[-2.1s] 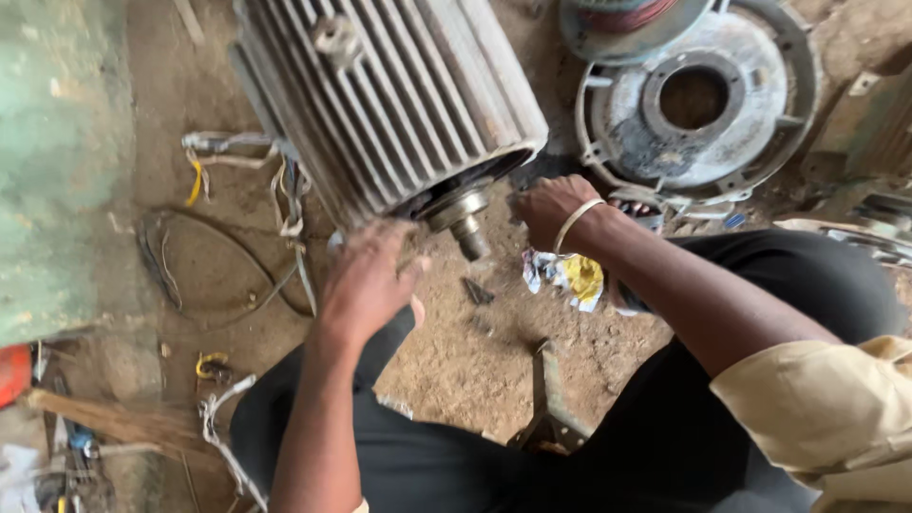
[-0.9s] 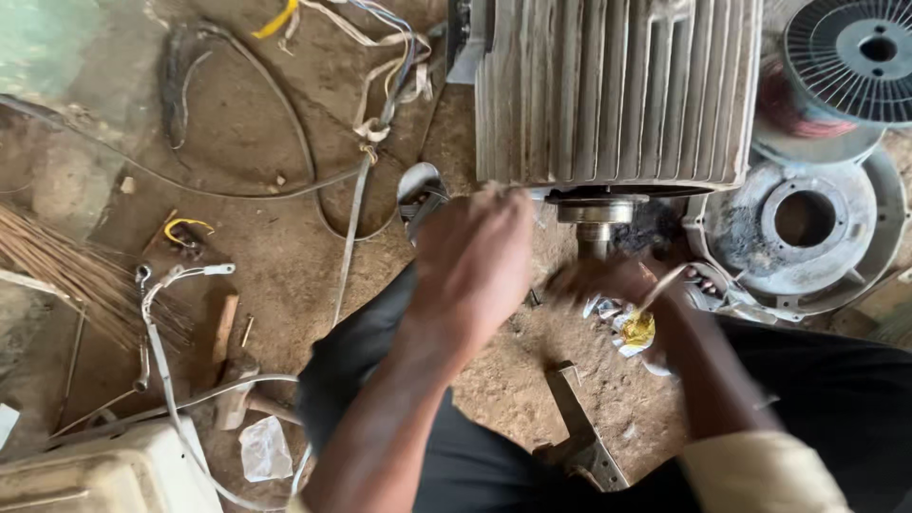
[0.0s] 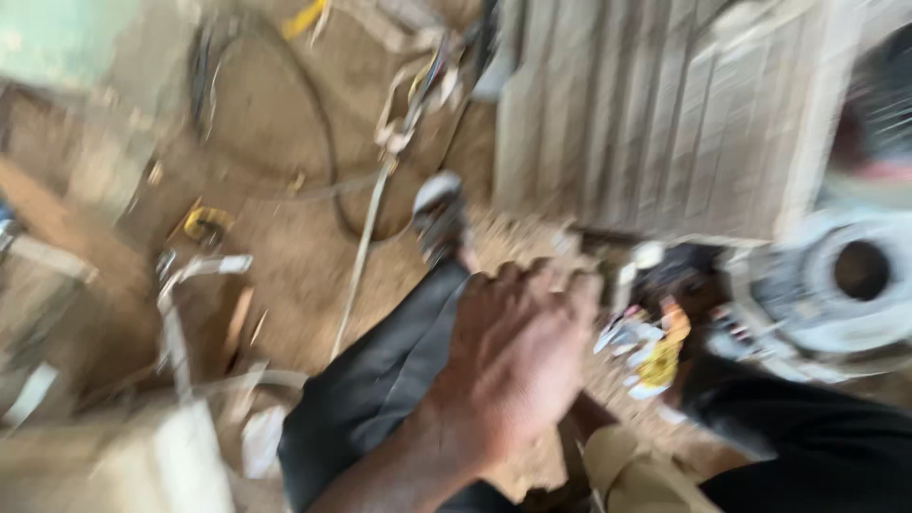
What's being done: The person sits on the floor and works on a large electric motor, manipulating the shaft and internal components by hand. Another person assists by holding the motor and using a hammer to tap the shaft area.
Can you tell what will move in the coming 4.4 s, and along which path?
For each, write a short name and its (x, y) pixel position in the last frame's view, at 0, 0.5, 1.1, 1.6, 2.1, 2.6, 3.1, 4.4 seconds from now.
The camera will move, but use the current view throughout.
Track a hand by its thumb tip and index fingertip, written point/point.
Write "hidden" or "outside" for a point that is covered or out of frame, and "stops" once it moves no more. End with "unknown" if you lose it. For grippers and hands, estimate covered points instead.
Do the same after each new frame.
left hand: (556, 332)/(563, 298) (660, 257)/(647, 221) outside/(730, 23) outside outside outside/(724, 0) outside/(743, 9) (668, 27)/(676, 70)
right hand: (500, 348)/(511, 340) (704, 267)/(704, 250) (689, 200)/(688, 171) (647, 258)/(662, 225) (644, 262)/(660, 240) (653, 265)/(663, 236) (649, 268)/(664, 242) (651, 251)/(662, 222)

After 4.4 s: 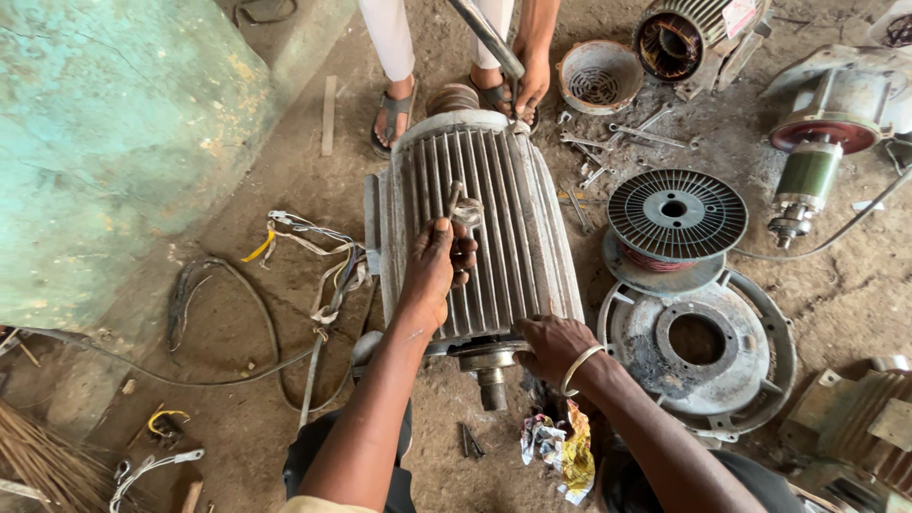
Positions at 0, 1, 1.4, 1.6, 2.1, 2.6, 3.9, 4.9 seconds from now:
dark metal bolt: (452, 201) (432, 210) (437, 215) (422, 222) hidden hidden hidden hidden
left hand: (445, 218)/(463, 237) (425, 229)/(443, 245) (430, 232)/(449, 249) (410, 243)/(430, 258) (386, 218)/(380, 219) (391, 225)/(385, 219) (489, 332)/(478, 327) (480, 339)/(469, 331)
right hand: (516, 356)/(520, 333) (522, 329)/(524, 314) (541, 335)/(544, 324) (547, 326)/(551, 327) (510, 326)/(526, 313) (519, 338)/(524, 305) (495, 333)/(505, 332) (486, 331)/(498, 336)

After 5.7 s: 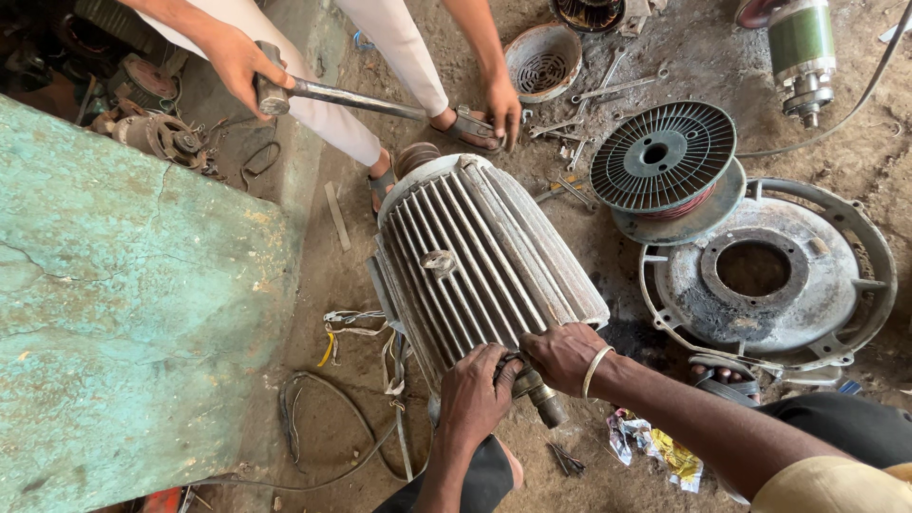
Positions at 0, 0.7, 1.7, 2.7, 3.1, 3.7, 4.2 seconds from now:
dark metal bolt: hidden (510, 357) (538, 143) (506, 134) hidden hidden hidden
left hand: (515, 365)/(507, 358) (519, 369)/(509, 356) (501, 320)/(452, 292) (489, 312)/(433, 294) (494, 295)/(441, 280) (483, 298)/(434, 280) (478, 300)/(430, 282)
right hand: (525, 355)/(542, 353) (524, 359)/(539, 356) (551, 136)/(538, 134) (517, 121)/(512, 132) (554, 173)/(547, 181) (550, 366)/(550, 357) (544, 391)/(565, 404)

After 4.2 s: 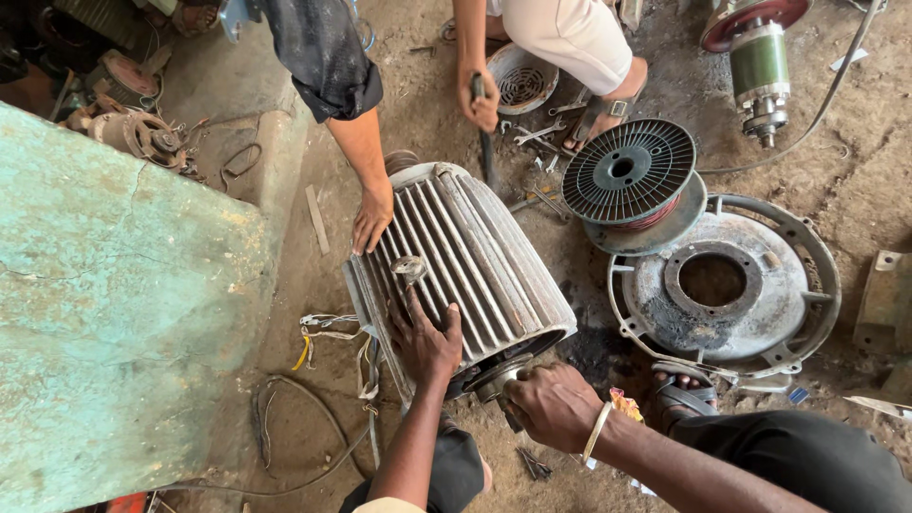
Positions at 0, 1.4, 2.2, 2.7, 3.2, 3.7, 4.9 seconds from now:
right hand: (510, 396)/(530, 408) (532, 409)/(531, 409) (522, 410)/(523, 405) (534, 412)/(529, 407) (530, 404)/(539, 403) (526, 404)/(535, 402) (510, 357)/(520, 359)

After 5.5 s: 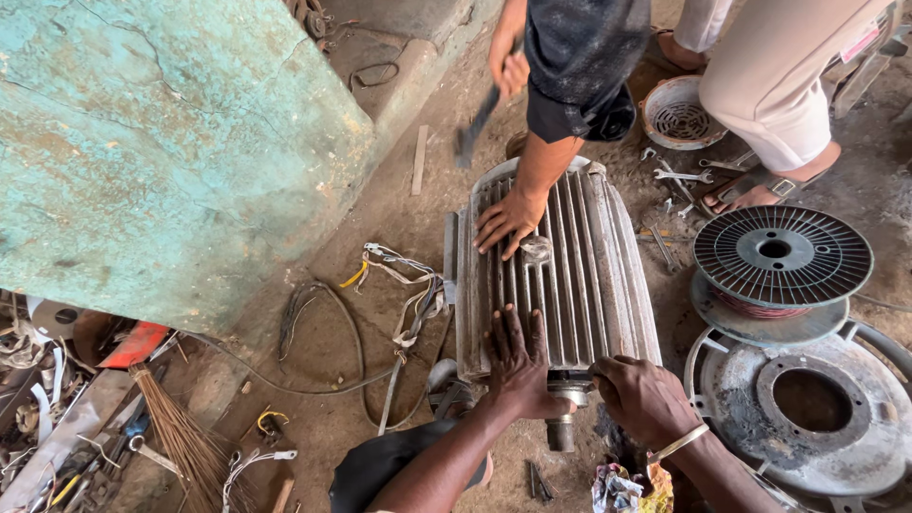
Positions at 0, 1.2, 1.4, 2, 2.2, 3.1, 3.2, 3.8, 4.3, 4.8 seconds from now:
left hand: (572, 403)/(529, 312) (554, 402)/(525, 310) (553, 400)/(522, 309) (546, 398)/(519, 309) stops
right hand: (601, 377)/(609, 387) (594, 380)/(593, 380) (588, 382)/(588, 377) (586, 382)/(586, 382) (585, 381)/(585, 381) (586, 385)/(590, 386) stops

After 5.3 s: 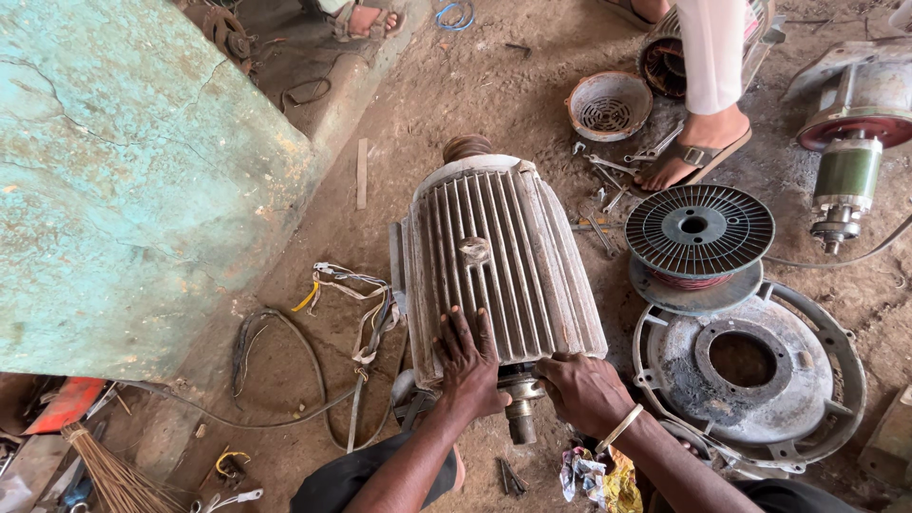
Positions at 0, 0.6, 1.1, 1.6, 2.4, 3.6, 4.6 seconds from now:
left hand: (506, 396)/(473, 310) (507, 396)/(474, 310) (508, 398)/(474, 311) (509, 397)/(475, 311) (495, 401)/(461, 315) (487, 399)/(455, 311) (485, 398)/(453, 310)
right hand: (542, 380)/(540, 374) (544, 381)/(542, 374) (543, 380)/(540, 375) (543, 381)/(542, 371) (563, 355)/(556, 351) (557, 384)/(551, 393) (555, 379)/(546, 389)

